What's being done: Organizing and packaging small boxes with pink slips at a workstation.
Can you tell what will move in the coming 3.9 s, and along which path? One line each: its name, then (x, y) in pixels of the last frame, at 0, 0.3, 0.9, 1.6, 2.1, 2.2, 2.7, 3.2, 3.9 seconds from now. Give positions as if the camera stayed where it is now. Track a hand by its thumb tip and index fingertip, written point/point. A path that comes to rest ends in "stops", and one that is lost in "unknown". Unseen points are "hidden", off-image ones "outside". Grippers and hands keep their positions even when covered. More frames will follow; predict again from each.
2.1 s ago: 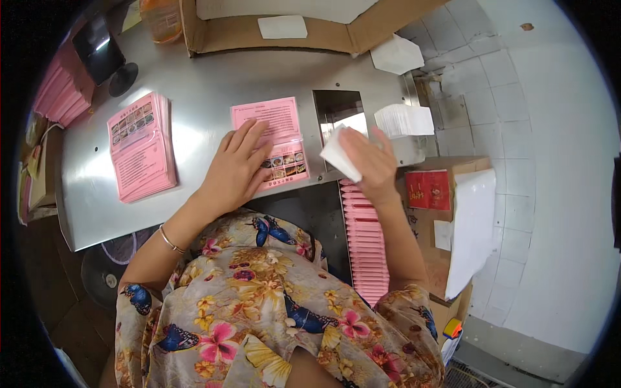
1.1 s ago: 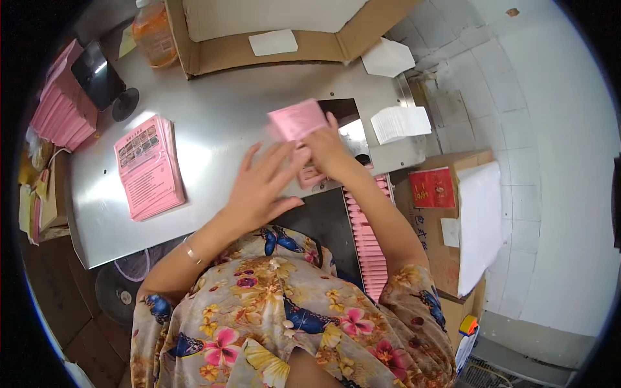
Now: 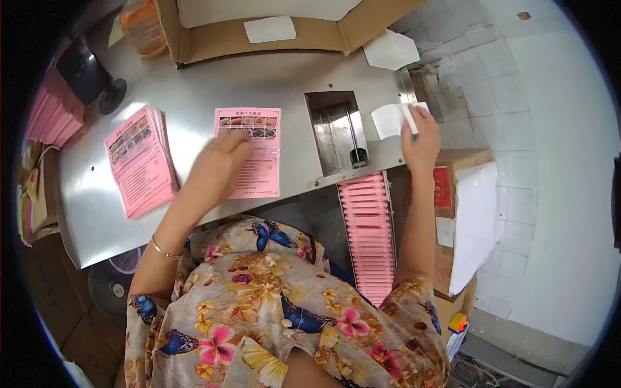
pink printed tissue sleeve: (247, 152) (264, 144) (252, 135) (278, 135) (273, 119) (274, 118) (265, 142) (278, 141) (291, 137)
bundle of white folded tissues: (409, 119) (368, 144) (315, 137) (289, 124) (270, 116) (270, 108) hidden hidden hidden
bundle of white folded tissues: hidden hidden hidden hidden hidden hidden (407, 125) (317, 157) (307, 147)
left hand: (241, 165)/(248, 152) (251, 164)/(255, 136) (256, 162)/(249, 127) (285, 173)/(289, 120) (275, 152)/(273, 129) (282, 149)/(281, 127) (264, 156)/(261, 143) (264, 168)/(274, 132) (294, 174)/(299, 124)
right hand: (409, 121)/(412, 105) (368, 146)/(366, 126) (323, 144)/(312, 117) (282, 148)/(272, 128) (383, 131)/(381, 113) (400, 124)/(404, 109) (405, 125)/(405, 110) (330, 159)/(323, 141) (304, 156)/(283, 141)

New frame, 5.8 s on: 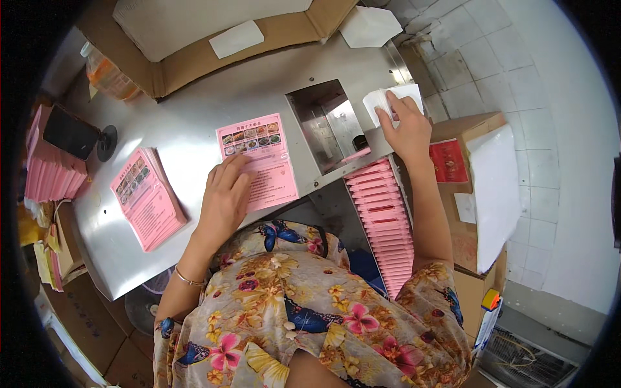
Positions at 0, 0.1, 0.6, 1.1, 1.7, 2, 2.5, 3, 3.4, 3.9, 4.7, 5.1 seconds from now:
pink printed tissue sleeve: (258, 163) (258, 163) (260, 163) (258, 130) (256, 120) (268, 130) (278, 132) (269, 140) (264, 151) (260, 153) (276, 152) (283, 137)
bundle of white folded tissues: (390, 106) (391, 106) (409, 97) (362, 101) (301, 110) (270, 118) (266, 124) hidden hidden hidden hidden hidden
bundle of white folded tissues: hidden hidden hidden hidden hidden hidden hidden hidden hidden (388, 110) (288, 161) hidden
left hand: (245, 188)/(251, 174) (245, 188)/(252, 172) (249, 189)/(246, 159) (284, 173)/(283, 129) (268, 163)/(263, 117) (264, 156)/(256, 112) (249, 160)/(253, 142) (267, 157)/(265, 146) (269, 164)/(257, 157) (266, 168)/(258, 161) (278, 184)/(270, 145) (279, 181)/(273, 138)
right hand: (384, 108)/(387, 94) (385, 108)/(387, 95) (400, 106)/(401, 85) (269, 142)/(258, 127) (241, 139)/(246, 130) (250, 156)/(254, 144) (342, 137)/(340, 121) (378, 109)/(378, 100) (381, 108)/(389, 90) (386, 110)/(385, 99) (292, 171)/(280, 156) (285, 141)/(284, 135)

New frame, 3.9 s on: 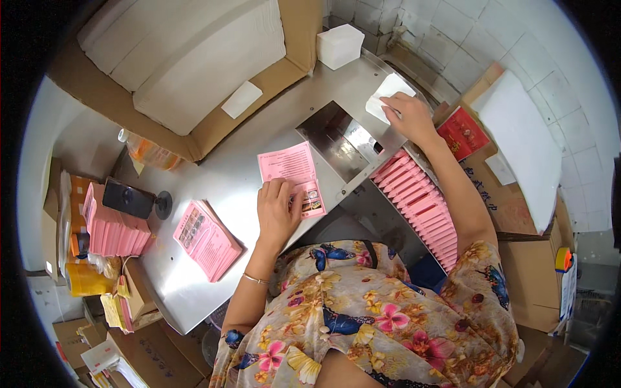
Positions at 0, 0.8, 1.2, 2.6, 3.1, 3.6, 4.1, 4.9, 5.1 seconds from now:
pink printed tissue sleeve: (291, 181) (305, 177) (310, 164) hidden hidden hidden hidden hidden hidden
pink printed tissue sleeve: (205, 241) (205, 241) (205, 241) (205, 241) (209, 242) (223, 223) (294, 201) (290, 181) (289, 185)
bundle of white folded tissues: (388, 109) (319, 182) hidden hidden hidden hidden hidden hidden hidden
bundle of white folded tissues: hidden hidden hidden (405, 96) (352, 159) (343, 161) (346, 160) (291, 171) (284, 171)
left hand: (301, 193)/(293, 189) (317, 204)/(299, 173) (317, 201)/(297, 166) (214, 232)/(211, 231) (224, 237)/(220, 233) (237, 225)/(234, 225) (291, 216)/(288, 197) (304, 195)/(289, 177) (309, 190)/(300, 180)
right hand: (386, 109)/(382, 101) (325, 190)/(310, 180) (314, 167)/(312, 163) (406, 102)/(397, 85) (348, 161)/(339, 144) (342, 167)/(329, 147) (343, 165)/(331, 146) (352, 151)/(339, 140) (388, 120)/(386, 107)

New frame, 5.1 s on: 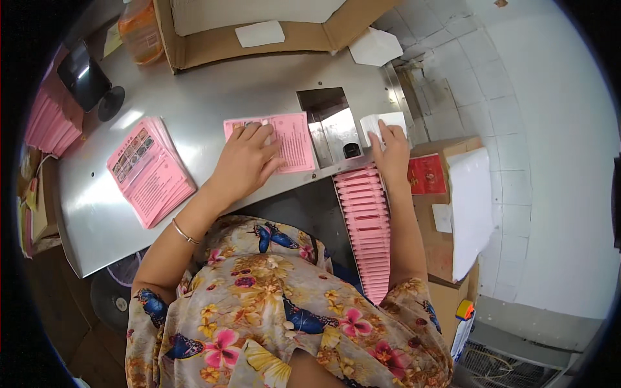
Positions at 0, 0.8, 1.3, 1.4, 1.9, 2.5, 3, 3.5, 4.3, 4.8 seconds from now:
pink printed tissue sleeve: (270, 145) (289, 150) (315, 131) (319, 129) hidden hidden hidden hidden hidden hidden
pink printed tissue sleeve: (148, 172) (148, 172) (148, 172) (148, 172) (148, 172) (259, 171) (276, 157) (269, 142) (264, 171) (272, 134)
bundle of white folded tissues: (374, 130) (295, 184) hidden hidden hidden hidden hidden hidden hidden hidden
bundle of white folded tissues: hidden hidden hidden hidden (369, 134) (388, 128) (280, 186) (270, 137) hidden hidden
left hand: (281, 158)/(276, 145) (278, 174)/(282, 142) (251, 195)/(254, 153) (204, 189)/(189, 154) (146, 155)/(146, 131) (266, 185)/(272, 177) (266, 177)/(270, 145) (264, 169)/(260, 141) (250, 189)/(250, 165) (276, 174)/(285, 134)
right hand: (378, 133)/(382, 121) (302, 181)/(291, 166) (315, 136)/(307, 124) (325, 138)/(320, 127) (368, 135)/(373, 123) (389, 133)/(391, 114) (283, 183)/(269, 171) (316, 153)/(307, 136) (380, 141)/(381, 122) (271, 144)/(263, 127)

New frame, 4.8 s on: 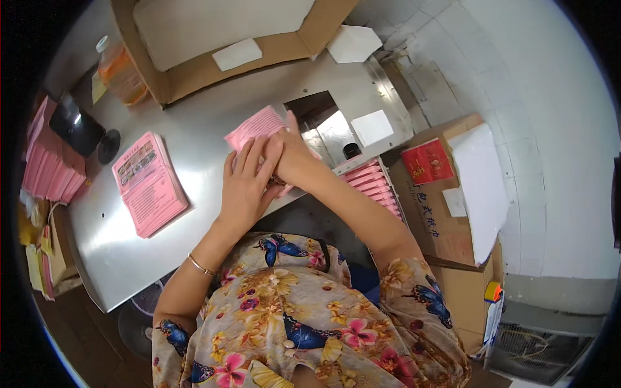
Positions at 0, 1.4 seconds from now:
pink printed tissue sleeve: (147, 184) (208, 155)
left hand: (279, 186)/(280, 147) (214, 170)/(212, 161)
right hand: (270, 158)/(260, 143) (368, 137)/(369, 125)

